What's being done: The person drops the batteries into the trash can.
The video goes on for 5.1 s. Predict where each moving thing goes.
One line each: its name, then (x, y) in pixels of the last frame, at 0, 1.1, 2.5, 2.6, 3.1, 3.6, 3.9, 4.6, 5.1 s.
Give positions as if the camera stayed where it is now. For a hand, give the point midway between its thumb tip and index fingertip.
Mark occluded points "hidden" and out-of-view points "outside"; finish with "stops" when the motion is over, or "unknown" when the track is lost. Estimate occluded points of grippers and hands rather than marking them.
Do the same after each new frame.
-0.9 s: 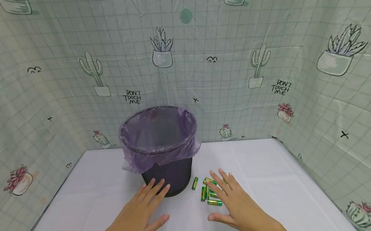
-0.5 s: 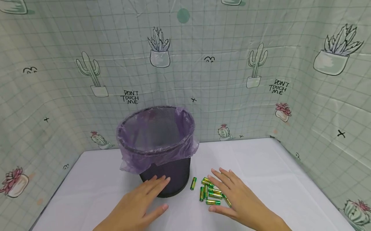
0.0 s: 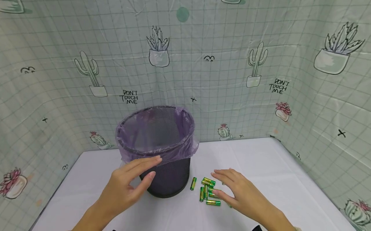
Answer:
green and gold battery: hidden (223, 176) (223, 177) (223, 177) (222, 177) (222, 177) (221, 172) (214, 149) (199, 134)
left hand: (159, 166) (129, 129) (124, 131) (125, 131) stops
right hand: (214, 182) (220, 176) (225, 178) (225, 179) (226, 183) (227, 182) (227, 177) (220, 155) (205, 141)

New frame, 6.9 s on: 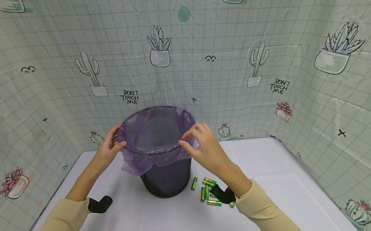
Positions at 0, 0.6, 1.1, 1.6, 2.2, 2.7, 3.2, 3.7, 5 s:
black mesh trash can with purple liner: (160, 150) (160, 150) (160, 150) (160, 150) (160, 150) (160, 150) (166, 150) (171, 150) (172, 151)
green and gold battery: (231, 204) (231, 204) (231, 204) (231, 204) (229, 198) (229, 198) (230, 189) (230, 168) hidden
left hand: (126, 133) (126, 133) (126, 133) (126, 133) (126, 133) (127, 133) (132, 133) (137, 133) (138, 133)
right hand: (183, 143) (218, 159) (229, 179) (232, 195) (233, 204) (233, 203) (235, 195) (235, 174) (194, 139)

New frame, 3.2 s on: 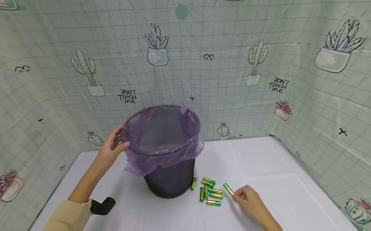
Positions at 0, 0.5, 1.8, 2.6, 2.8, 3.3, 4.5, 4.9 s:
green and gold battery: (229, 189) (229, 169) hidden hidden hidden hidden hidden hidden
right hand: (234, 195) (234, 174) (192, 140) (194, 139) (199, 138) (211, 163) (215, 182) (216, 183)

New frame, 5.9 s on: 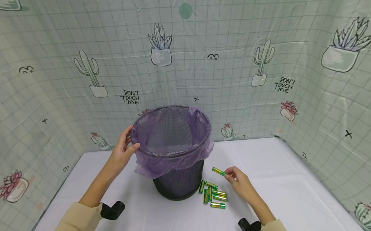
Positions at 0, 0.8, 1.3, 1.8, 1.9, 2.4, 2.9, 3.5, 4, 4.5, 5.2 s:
green and gold battery: (219, 172) (218, 146) (202, 136) hidden hidden hidden hidden hidden hidden hidden hidden
right hand: (226, 173) (227, 149) (212, 139) (206, 138) (206, 138) (211, 142) (222, 160) (226, 180) (227, 190) (225, 192) (225, 193)

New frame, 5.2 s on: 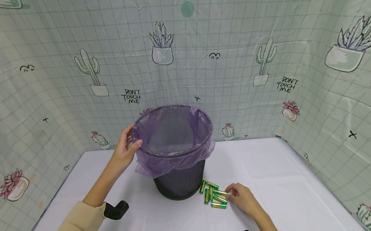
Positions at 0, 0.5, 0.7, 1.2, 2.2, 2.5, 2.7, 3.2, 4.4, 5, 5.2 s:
green and gold battery: (220, 192) (222, 194) (222, 194) (223, 183) (222, 144) (215, 141) (211, 139) (199, 138) hidden hidden hidden
right hand: (226, 193) (228, 194) (229, 194) (230, 183) (229, 146) (223, 142) (219, 141) (209, 140) (220, 154) (226, 175) (228, 182)

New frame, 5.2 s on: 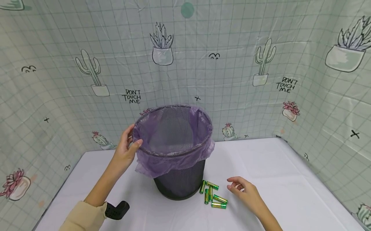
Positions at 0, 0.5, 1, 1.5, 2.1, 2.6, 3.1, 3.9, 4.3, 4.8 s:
green and gold battery: (220, 199) (220, 199) (220, 199) (221, 199) (221, 196) (220, 186) (221, 162) (210, 139) (201, 139) (197, 142)
right hand: (228, 182) (224, 194) (226, 198) (227, 199) (227, 196) (227, 186) (227, 163) (219, 143) (209, 142) (203, 141)

